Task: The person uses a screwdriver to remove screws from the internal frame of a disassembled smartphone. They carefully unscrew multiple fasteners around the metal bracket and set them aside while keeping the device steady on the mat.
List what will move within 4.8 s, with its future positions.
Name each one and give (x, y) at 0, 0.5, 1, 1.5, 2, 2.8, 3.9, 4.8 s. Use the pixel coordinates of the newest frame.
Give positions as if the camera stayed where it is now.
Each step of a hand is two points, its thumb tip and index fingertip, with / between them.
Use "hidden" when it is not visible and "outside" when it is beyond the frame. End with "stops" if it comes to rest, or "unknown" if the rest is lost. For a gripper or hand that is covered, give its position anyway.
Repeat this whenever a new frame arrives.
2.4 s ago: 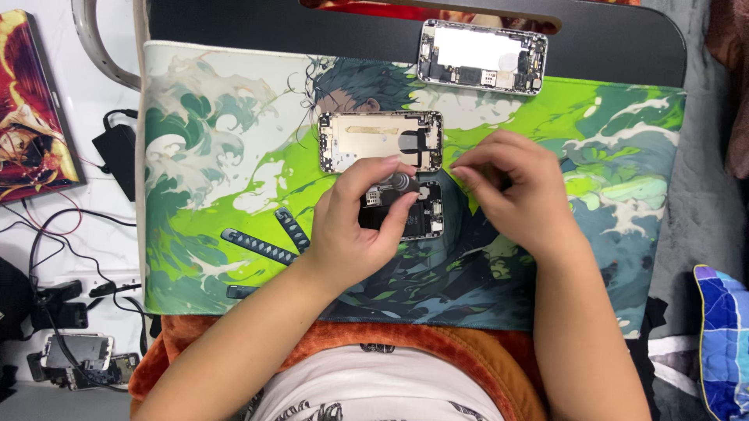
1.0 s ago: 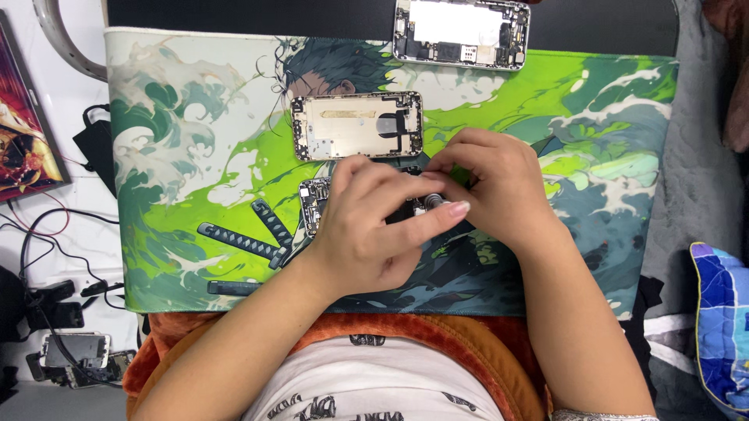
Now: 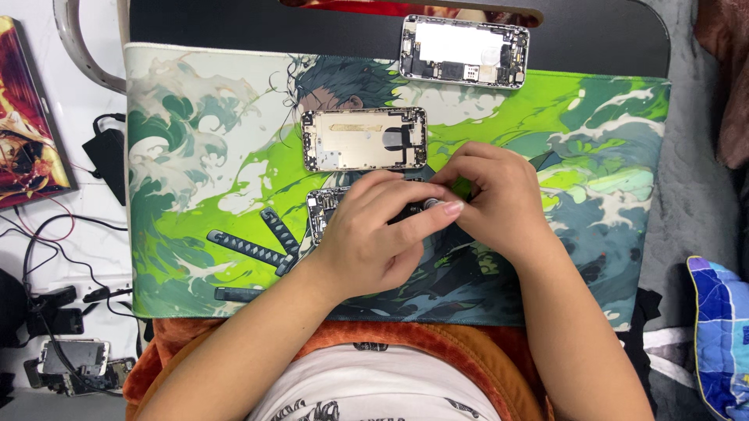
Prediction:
left hand: (416, 231)/(457, 209) (420, 216)/(449, 192) (418, 210)/(441, 190) (417, 202)/(422, 177) (421, 204)/(424, 176) stops

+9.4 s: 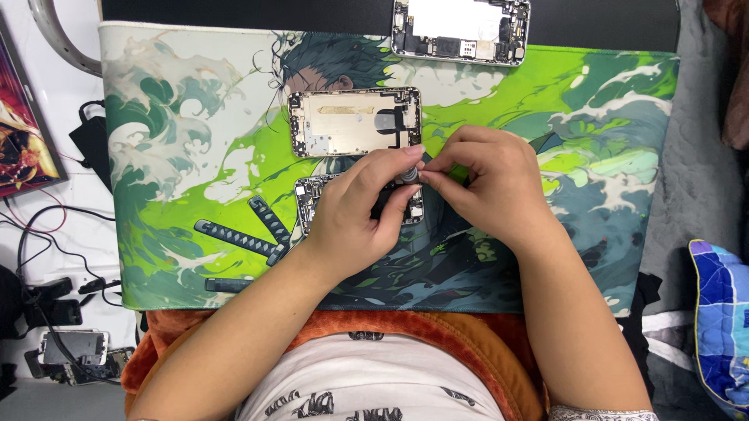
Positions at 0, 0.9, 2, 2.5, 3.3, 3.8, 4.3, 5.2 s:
dark grey precision screwdriver: (406, 177) (407, 176) (384, 157) (390, 164) (396, 193) (411, 205) (427, 216) (410, 200)
left hand: (414, 186)/(414, 151) (415, 187)/(416, 151) (395, 177)/(365, 135) (400, 183)/(372, 139) (410, 202)/(398, 172) (417, 200)/(417, 174) (405, 246)/(448, 233) (410, 215)/(436, 198)
right hand: (426, 174)/(439, 169) (427, 175)/(439, 171) (423, 181)/(429, 172) (419, 183)/(425, 172) (428, 176)/(438, 163) (427, 183)/(432, 172) (431, 187)/(432, 172) (432, 188)/(426, 174)

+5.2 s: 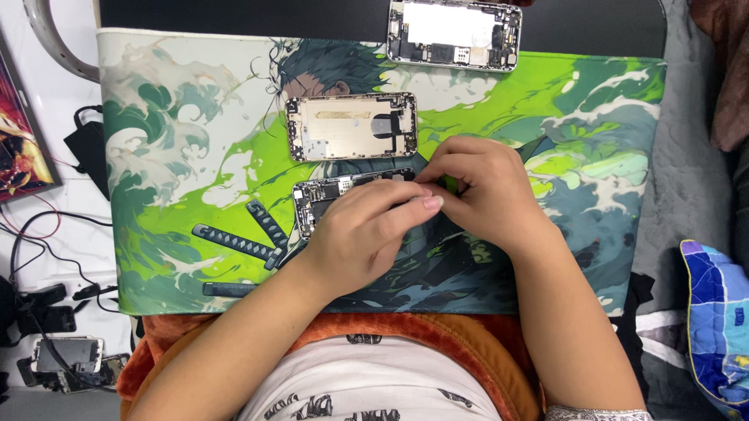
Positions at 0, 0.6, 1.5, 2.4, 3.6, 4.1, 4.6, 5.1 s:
dark grey precision screwdriver: (408, 205) (398, 195) (404, 194) (394, 188) (390, 182) (387, 207) (397, 201) (410, 227)
left hand: (408, 219)/(434, 203) (407, 204)/(400, 176) (413, 205)/(410, 175) (404, 201)/(388, 167) (402, 195)/(373, 161) (405, 217)/(384, 190) (412, 214)/(400, 181) (396, 261)/(438, 241)

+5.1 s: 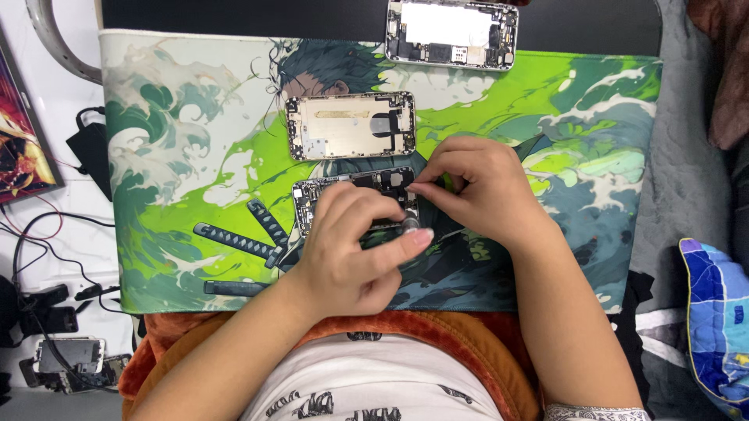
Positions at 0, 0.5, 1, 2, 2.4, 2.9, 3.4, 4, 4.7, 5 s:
dark grey precision screwdriver: (406, 225) (409, 215) (402, 209) (388, 197) (386, 194) (383, 189) (381, 188) (374, 199) (416, 236) (410, 226)
left hand: (392, 259)/(434, 238) (400, 239)/(428, 224) (402, 220)/(417, 204) (402, 211)/(388, 179) (397, 209)/(378, 174) (393, 204)/(364, 167) (391, 205)/(358, 169) (394, 209)/(363, 181) (408, 256)/(439, 252) (385, 254)/(422, 239)
right hand: (416, 190)/(425, 182) (425, 188)/(425, 178) (418, 186)/(430, 179) (415, 188)/(420, 181) (418, 189)/(421, 182) (409, 203)/(415, 195) (387, 194)/(390, 185) (424, 177)/(420, 172) (418, 187)/(425, 181) (420, 187)/(424, 179)

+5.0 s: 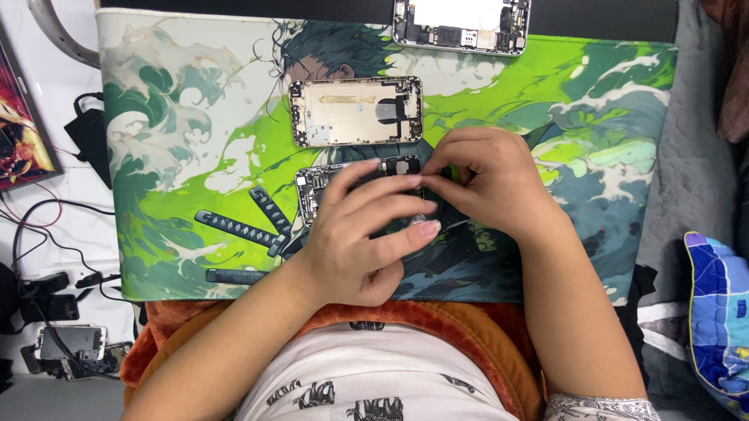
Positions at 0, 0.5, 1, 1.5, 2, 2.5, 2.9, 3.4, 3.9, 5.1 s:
dark grey precision screwdriver: (415, 220) (401, 202) (387, 185) (383, 180) (393, 181) (409, 193) (403, 188) hidden hidden (394, 185)
left hand: (389, 249)/(429, 234) (416, 226)/(433, 209) (397, 201)/(366, 161) (396, 195)/(372, 159) (403, 193)/(394, 161) (394, 225)/(432, 196) (388, 220)/(429, 190) (407, 197)/(413, 173) (395, 198)/(420, 180) (390, 211)/(414, 182)
right hand: (425, 180)/(429, 172) (426, 182)/(429, 174) (423, 198)/(422, 189) (427, 176)/(424, 170) (421, 181)/(429, 170) (428, 179)/(431, 169) (429, 179)/(429, 170) (427, 176)/(427, 167) (428, 175)/(426, 168) (420, 174)/(425, 169)

